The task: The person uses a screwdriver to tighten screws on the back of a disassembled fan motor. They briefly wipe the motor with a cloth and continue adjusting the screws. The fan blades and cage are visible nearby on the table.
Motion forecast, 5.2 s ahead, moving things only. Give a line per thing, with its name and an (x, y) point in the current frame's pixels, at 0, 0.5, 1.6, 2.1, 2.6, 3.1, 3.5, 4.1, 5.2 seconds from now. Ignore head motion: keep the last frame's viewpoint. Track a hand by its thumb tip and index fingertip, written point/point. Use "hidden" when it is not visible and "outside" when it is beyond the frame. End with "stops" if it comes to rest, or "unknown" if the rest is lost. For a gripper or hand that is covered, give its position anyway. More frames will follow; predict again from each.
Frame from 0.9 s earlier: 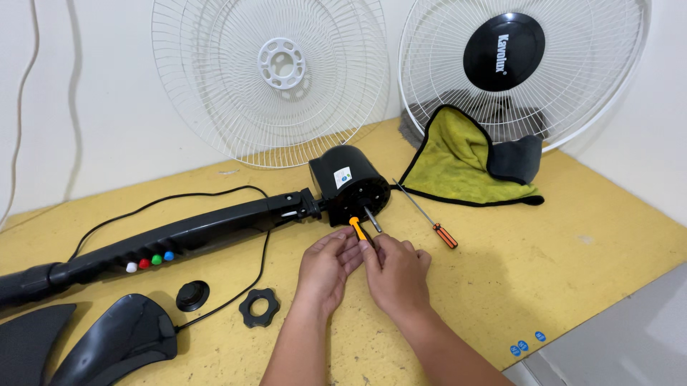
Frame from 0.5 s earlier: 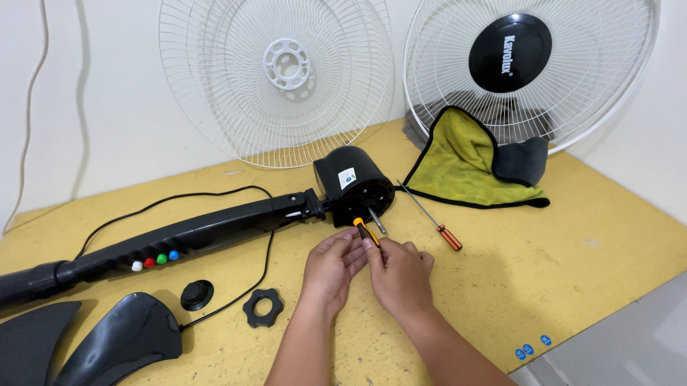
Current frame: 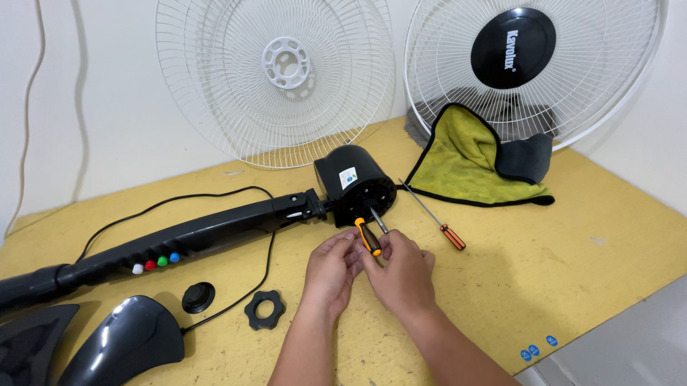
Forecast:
left hand: (350, 234)/(361, 230) (349, 234)/(361, 231) (350, 232)/(362, 229) (349, 233)/(361, 229) (350, 232)/(362, 229) (350, 232)/(361, 227) (352, 233)/(362, 229) (352, 234)/(358, 230) (349, 206)/(336, 180)

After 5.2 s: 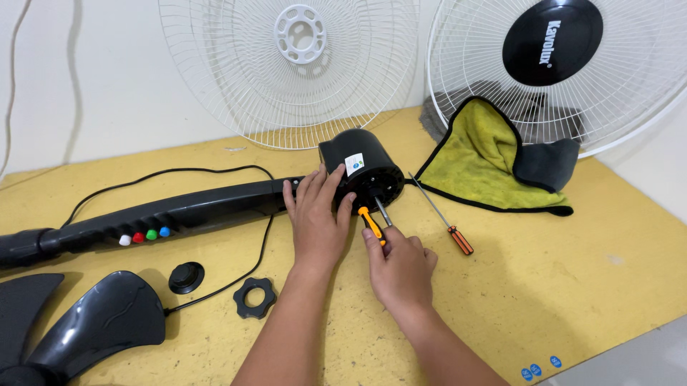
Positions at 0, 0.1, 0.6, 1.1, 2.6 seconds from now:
left hand: (352, 196)/(340, 168) (352, 195)/(340, 167) (349, 200)/(339, 167) (349, 209)/(339, 166) (347, 210)/(337, 167)

